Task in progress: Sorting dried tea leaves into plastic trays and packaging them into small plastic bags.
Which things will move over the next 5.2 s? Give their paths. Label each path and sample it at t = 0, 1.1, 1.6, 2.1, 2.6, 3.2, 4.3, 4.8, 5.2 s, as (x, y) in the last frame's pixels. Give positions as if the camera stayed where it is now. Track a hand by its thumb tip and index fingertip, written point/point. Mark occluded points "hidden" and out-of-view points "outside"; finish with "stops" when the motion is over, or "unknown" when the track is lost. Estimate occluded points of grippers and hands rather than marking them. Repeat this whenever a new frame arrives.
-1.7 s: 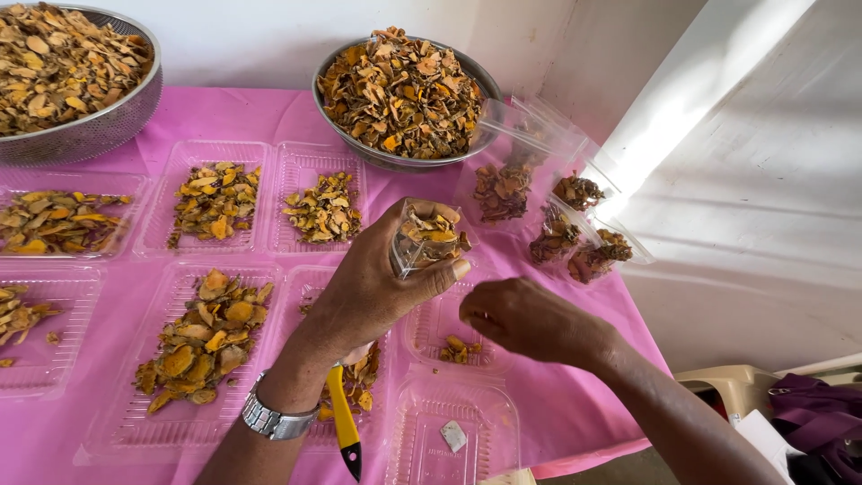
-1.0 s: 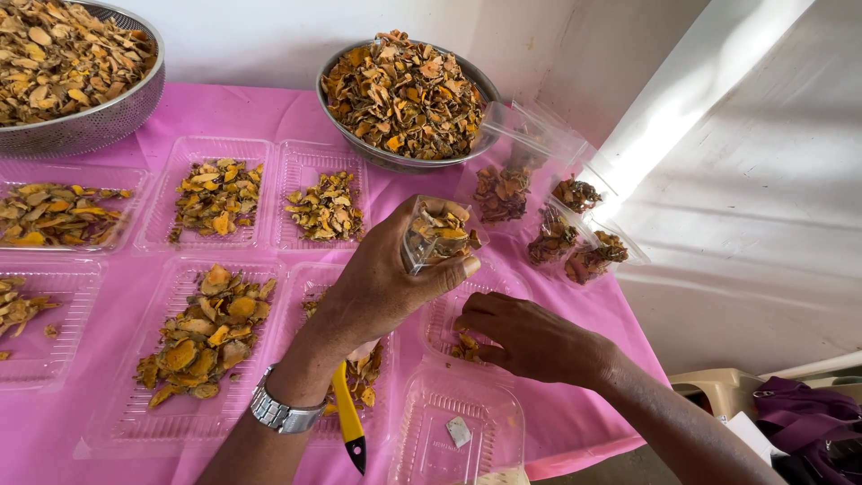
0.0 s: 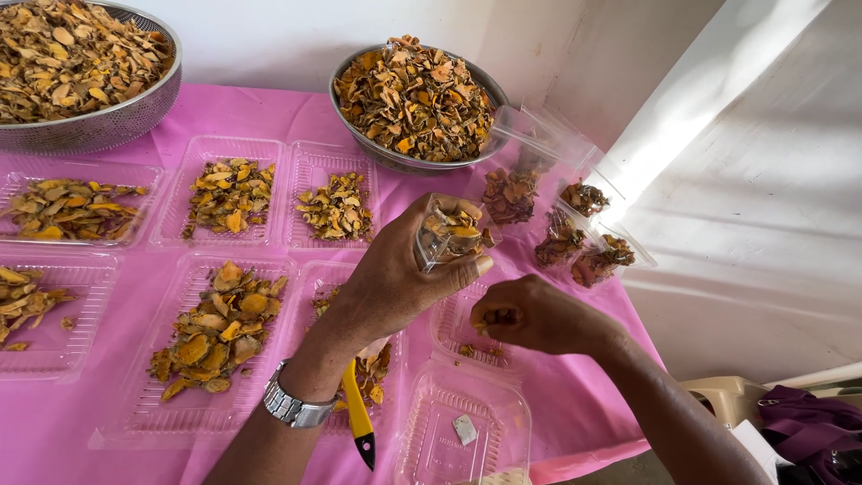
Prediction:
small clear zip bag of dried slices: (448, 240) (443, 255) (441, 260) (430, 255) (423, 230) stops
handful of dried yellow-brown pieces: (498, 318) (495, 233) (493, 243) hidden hidden hidden hidden hidden hidden
left hand: (485, 264)/(478, 221) (488, 271)/(476, 233) (492, 273)/(480, 238) (479, 275)/(468, 233) (465, 243)/(448, 202) (461, 235)/(445, 198) (465, 236)/(449, 199) (467, 237)/(452, 203) (469, 239)/(454, 206)
right hand: (485, 330)/(473, 320) (480, 228)/(455, 216) (478, 234)/(464, 242) (472, 249)/(447, 257) (519, 179)/(505, 175) (489, 366)/(470, 357) (453, 364)/(452, 356) (451, 356)/(459, 359) (480, 331)/(483, 337)

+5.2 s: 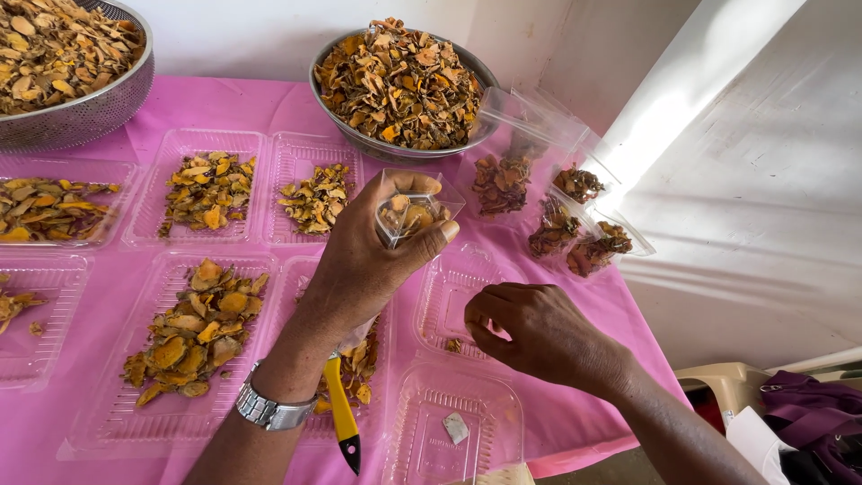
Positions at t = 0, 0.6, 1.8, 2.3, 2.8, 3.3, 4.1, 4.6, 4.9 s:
pinch of small dried crumbs: (454, 345) (454, 345) (454, 345) (454, 345) (454, 345) (454, 345) (475, 345) (479, 338) (484, 318)
right hand: (472, 325)/(476, 331) (461, 340)/(460, 336) (451, 339)/(457, 342) (479, 328)/(469, 327) (478, 338)/(472, 342) (493, 341)/(472, 340) (484, 349)/(486, 346) (478, 346)/(490, 348) (492, 318)/(487, 318)

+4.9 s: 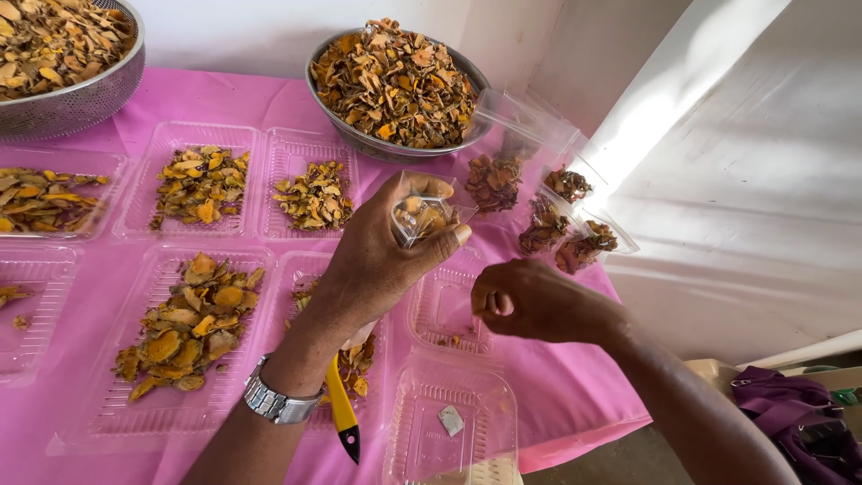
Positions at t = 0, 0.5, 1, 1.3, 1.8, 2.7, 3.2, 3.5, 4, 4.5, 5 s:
small clear zip bag of dried slices: (426, 220) (450, 247) (450, 249) (436, 245) (419, 244) (429, 225) (423, 230) (421, 234) (416, 231) (415, 233) (449, 255)
pinch of small dried crumbs: (480, 313) (485, 228) (473, 240) hidden hidden hidden hidden hidden hidden hidden hidden
left hand: (468, 232)/(451, 192) (495, 273)/(479, 239) (494, 273)/(483, 242) (488, 271)/(478, 232) (483, 272)/(483, 227) (471, 235)/(454, 192) (465, 241)/(447, 198) (461, 246)/(444, 202) (457, 240)/(439, 199) (456, 242)/(439, 200) (492, 277)/(488, 234)
right hand: (486, 314)/(481, 314) (496, 224)/(489, 213) (475, 236)/(479, 235) (475, 280)/(462, 252) (436, 313)/(421, 288) (480, 329)/(460, 311) (445, 344)/(456, 340) (450, 333)/(465, 336) (448, 340)/(442, 340) (443, 333)/(455, 337) (522, 247)/(520, 241)

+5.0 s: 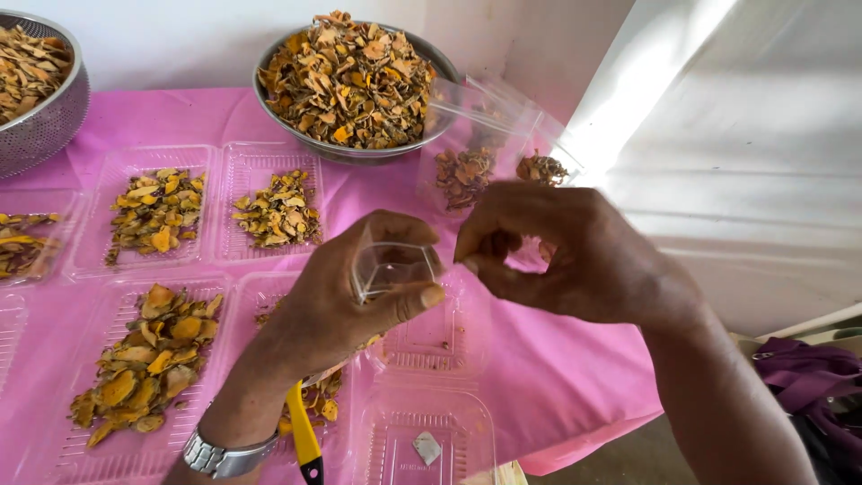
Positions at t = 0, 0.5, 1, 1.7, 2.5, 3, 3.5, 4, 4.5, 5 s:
small clear zip bag of dried slices: (391, 276) (388, 286) (347, 252) (362, 255) (386, 277) (375, 266) (375, 261) (385, 279) (362, 310) (379, 266)
left hand: (438, 298)/(436, 247) (446, 312)/(453, 256) (391, 241)/(387, 197) (413, 258)/(407, 212) (440, 294)/(430, 254) (425, 272)/(424, 226) (426, 270)/(421, 228) (435, 294)/(429, 257) (405, 286)/(434, 245) (401, 255)/(415, 232)
right hand: (465, 263)/(460, 258) (398, 269)/(396, 259) (459, 331)/(453, 320) (459, 312)/(463, 317) (406, 245)/(407, 236) (473, 322)/(474, 306) (473, 314)/(484, 327) (447, 226)/(444, 223) (417, 321)/(397, 267) (414, 239)/(410, 190)

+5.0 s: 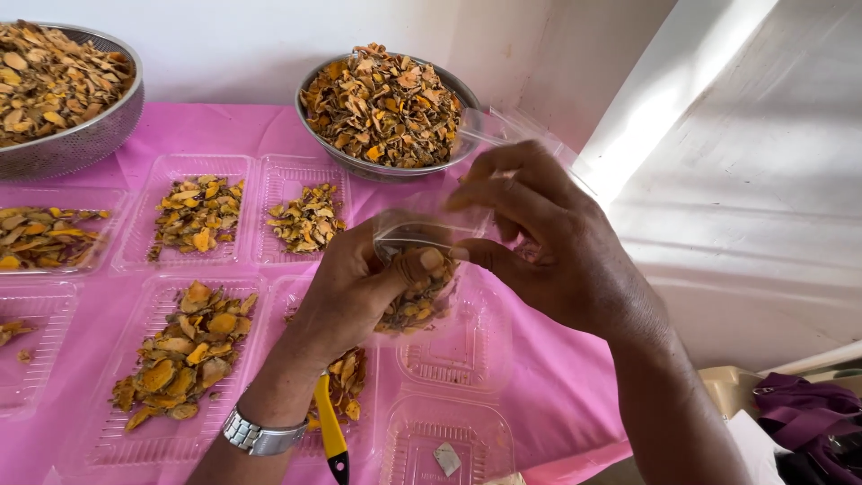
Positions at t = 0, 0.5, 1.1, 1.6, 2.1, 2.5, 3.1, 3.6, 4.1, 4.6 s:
small clear zip bag of dried slices: (418, 269) (409, 266) (399, 277) (403, 276) (410, 262) (410, 249) (474, 190) (503, 188) (480, 180) (471, 172)
left hand: (438, 260)/(447, 242) (410, 230)/(398, 244) (393, 225)/(390, 235) (392, 226)/(388, 233) (385, 213)/(378, 220) (374, 218)/(372, 229) (407, 232)/(409, 238) (437, 257)/(435, 224) (386, 221)/(397, 198) (361, 218)/(362, 163)
right hand: (453, 246)/(453, 203) (427, 258)/(426, 219) (420, 236)/(418, 237) (428, 238)/(420, 239) (444, 212)/(442, 214) (458, 202)/(455, 203) (541, 155)/(534, 166) (579, 161)/(566, 176) (563, 171)/(559, 184) (549, 154)/(541, 156)

